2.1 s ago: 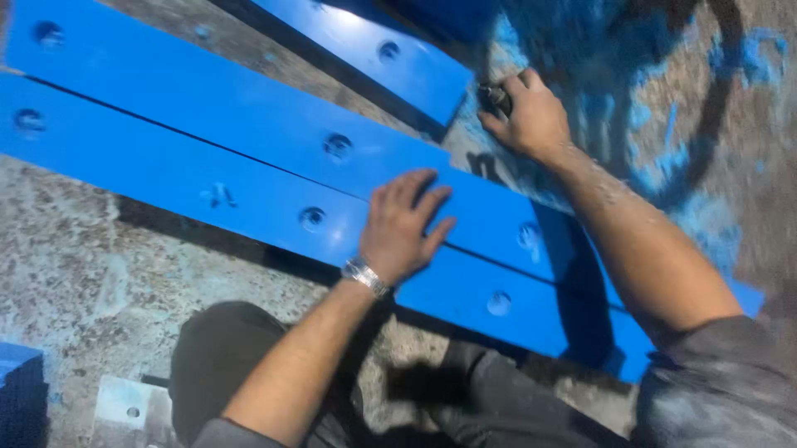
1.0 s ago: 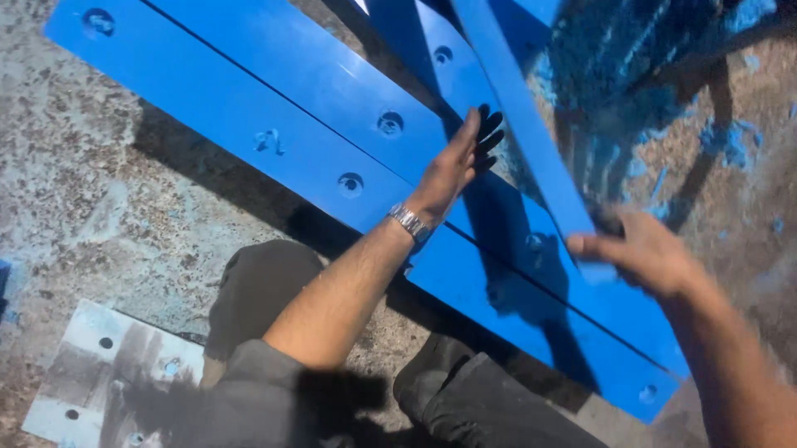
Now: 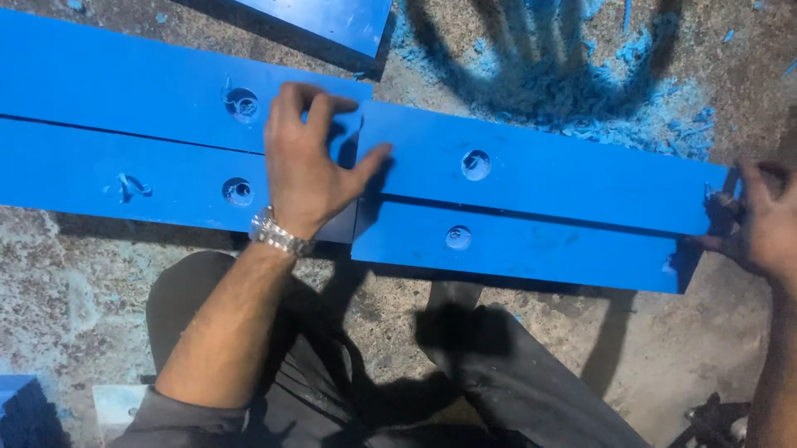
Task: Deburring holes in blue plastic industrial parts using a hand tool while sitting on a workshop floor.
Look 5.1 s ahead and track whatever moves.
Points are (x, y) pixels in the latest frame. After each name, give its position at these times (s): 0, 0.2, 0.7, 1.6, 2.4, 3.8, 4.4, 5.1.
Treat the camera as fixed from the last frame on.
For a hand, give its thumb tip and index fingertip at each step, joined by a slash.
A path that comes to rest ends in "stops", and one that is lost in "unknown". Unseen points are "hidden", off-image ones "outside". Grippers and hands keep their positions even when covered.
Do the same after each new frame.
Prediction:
deburring hand tool: (722, 205) (688, 195) (510, 163) hidden (774, 204) (728, 212) (710, 244) (738, 213)
blue plastic plate with holes: (542, 168) (535, 166) (556, 185) stops
left hand: (375, 148)/(339, 116) (405, 203)/(405, 97) (412, 189)/(417, 90) (406, 185)/(420, 94) (459, 216)/(485, 116) (585, 242)/(645, 185) (584, 243)/(642, 184) (580, 240)/(636, 185)
right hand: (701, 243)/(738, 165) (675, 206)/(699, 178) (538, 177)/(518, 147) (481, 178)/(491, 176) (754, 212)/(774, 203) (732, 231)/(726, 214) (690, 244)/(706, 253) (720, 218)/(762, 222)

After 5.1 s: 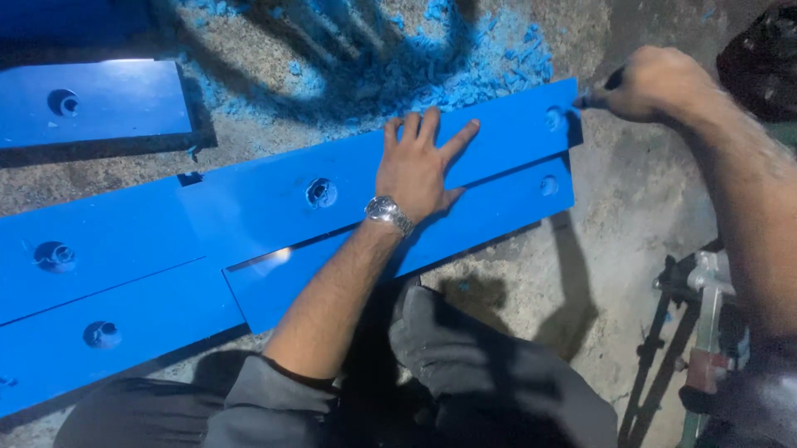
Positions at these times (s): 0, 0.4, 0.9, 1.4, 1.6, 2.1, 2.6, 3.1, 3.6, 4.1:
deburring hand tool: (600, 91) (429, 65) outside (126, 5) outside (439, 142) (595, 268) (622, 292) (674, 220) (427, 289)
blue plastic plate with holes: hidden hidden outside outside outside (202, 121) (415, 267) (458, 323) (436, 258) (436, 258)
left hand: (458, 193)/(476, 122) (381, 236)/(366, 176) (270, 282)/(256, 268) (248, 257)/(228, 241) (213, 194)/(208, 184) (89, 111)/(142, 56) (255, 304)/(277, 288) (349, 368)/(362, 360) (376, 372)/(375, 359) (365, 342)/(334, 254)
right hand: (585, 105)/(626, 89) (438, 96)/(443, 61) (156, 36)/outside (151, 41)/outside (167, 63)/outside (426, 200)/(435, 142) (577, 289)/(586, 259) (613, 319)/(614, 277) (644, 238)/(665, 219) (441, 305)/(426, 271)

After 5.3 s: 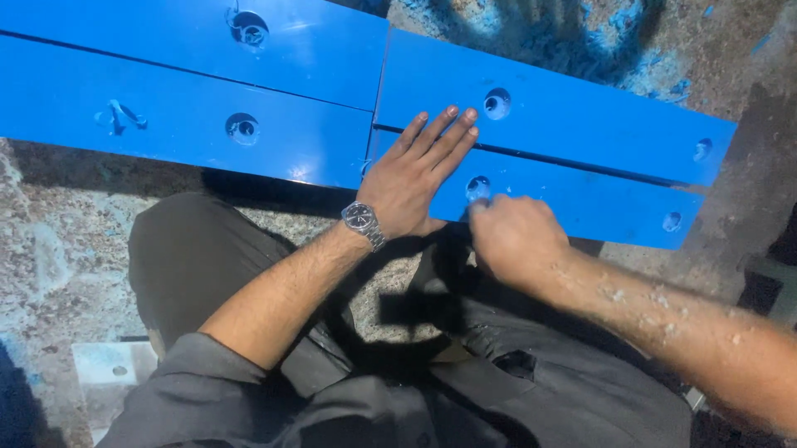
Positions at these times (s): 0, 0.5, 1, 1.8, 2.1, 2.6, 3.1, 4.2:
deburring hand tool: (478, 207) (504, 187) (736, 223) (682, 225) (650, 213) (673, 216) (626, 155) outside
left hand: (445, 226)/(473, 129) (442, 229)/(474, 133) (508, 231)/(556, 162) (564, 226)/(615, 181) (559, 225)/(614, 181) (556, 225)/(608, 183) (474, 222)/(476, 203) (381, 112)/(367, 56)
right hand: (488, 230)/(490, 218) (527, 203)/(528, 197) (729, 236)/(747, 225) (677, 227)/(684, 231) (647, 216)/(671, 230) (662, 216)/(688, 229) (604, 165)/(619, 153) outside

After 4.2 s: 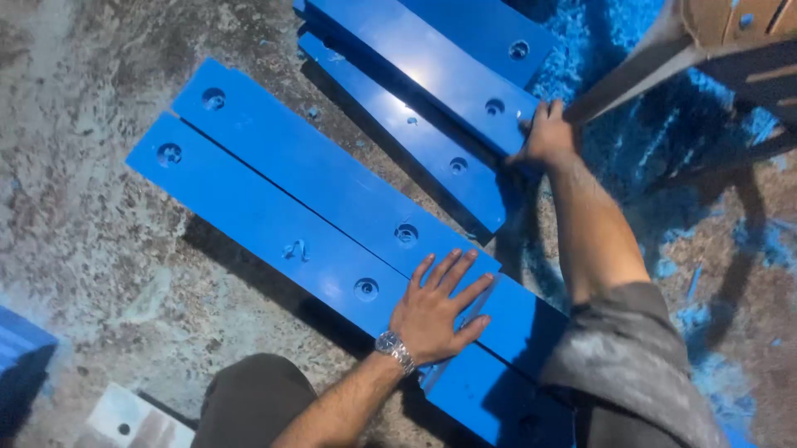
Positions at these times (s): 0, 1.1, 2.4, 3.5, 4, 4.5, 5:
deburring hand tool: (526, 127) (614, 417) (456, 289) (434, 276) (405, 254) (448, 214) (352, 156)
blue plastic plate with holes: (417, 60) (453, 264) (330, 208) (326, 198) stops
left hand: (486, 319)/(489, 275) (408, 226)/(436, 205) (397, 279)/(382, 202) (395, 292)/(405, 200) (390, 245)/(408, 196) (412, 278)/(418, 186) (424, 248)/(403, 174)
right hand: (510, 162)/(546, 101) outside/(633, 378) (434, 323)/(474, 251) (433, 285)/(463, 285) (404, 248)/(421, 229) (423, 227)/(450, 212) (345, 174)/(350, 152)

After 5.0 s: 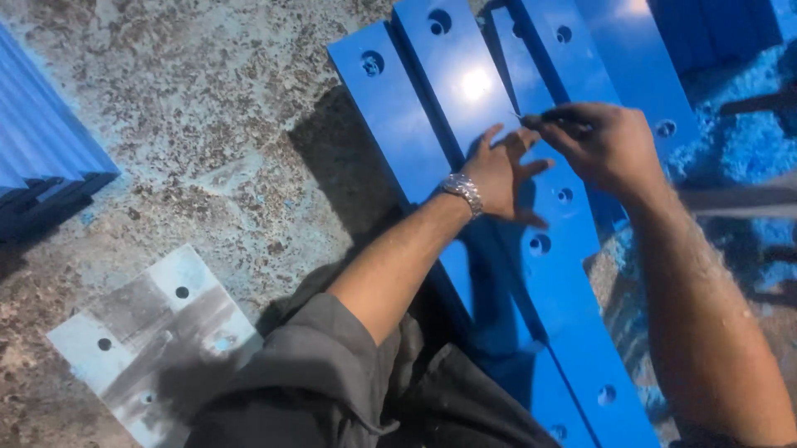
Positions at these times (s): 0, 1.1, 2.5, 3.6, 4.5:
deburring hand tool: (560, 123) (467, 41) (614, 164) (628, 186) (487, 279)
blue plastic plate with holes: (583, 81) (583, 81) (585, 101) (563, 134) (423, 183)
left hand: (539, 230)/(546, 162) (543, 165)/(538, 139) (353, 108)/(330, 115) (452, 255)/(436, 251) (394, 132)/(349, 129)
right hand: (548, 135)/(553, 119) (477, 39)/(489, 36) (588, 170)/(646, 145) (588, 207)/(622, 189) (446, 299)/(512, 253)

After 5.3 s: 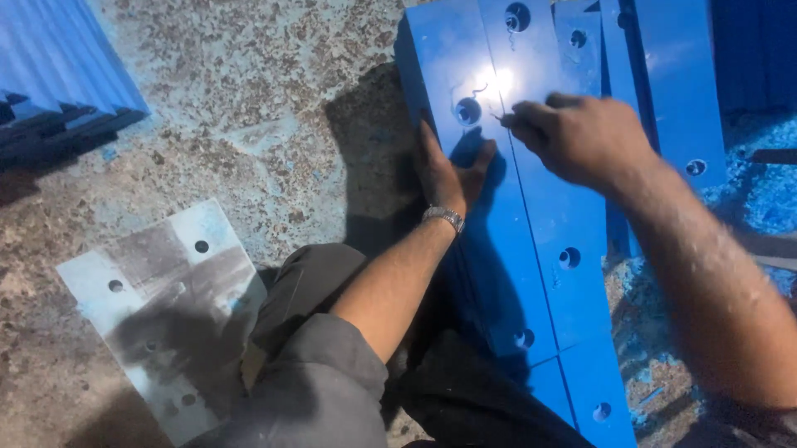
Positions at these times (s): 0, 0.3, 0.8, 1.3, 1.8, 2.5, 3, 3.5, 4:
deburring hand tool: (523, 124) (478, 97) (494, 116) (513, 126) (533, 137) (559, 327) (549, 356) (594, 330) (636, 306)
left hand: (496, 148)/(421, 120) (488, 146)/(416, 112) (494, 150)/(422, 116) (488, 151)/(428, 128) (495, 157)/(423, 131) (475, 312)/(572, 278) (473, 308)/(570, 283) (476, 313)/(570, 284) (517, 333)/(567, 284)
right hand: (522, 134)/(521, 108) (486, 100)/(481, 90) (500, 119)/(525, 124) (461, 98)/(465, 94) (527, 142)/(548, 135) (557, 344)/(557, 331) (542, 374)/(548, 367) (550, 341)/(552, 344) (629, 318)/(644, 313)

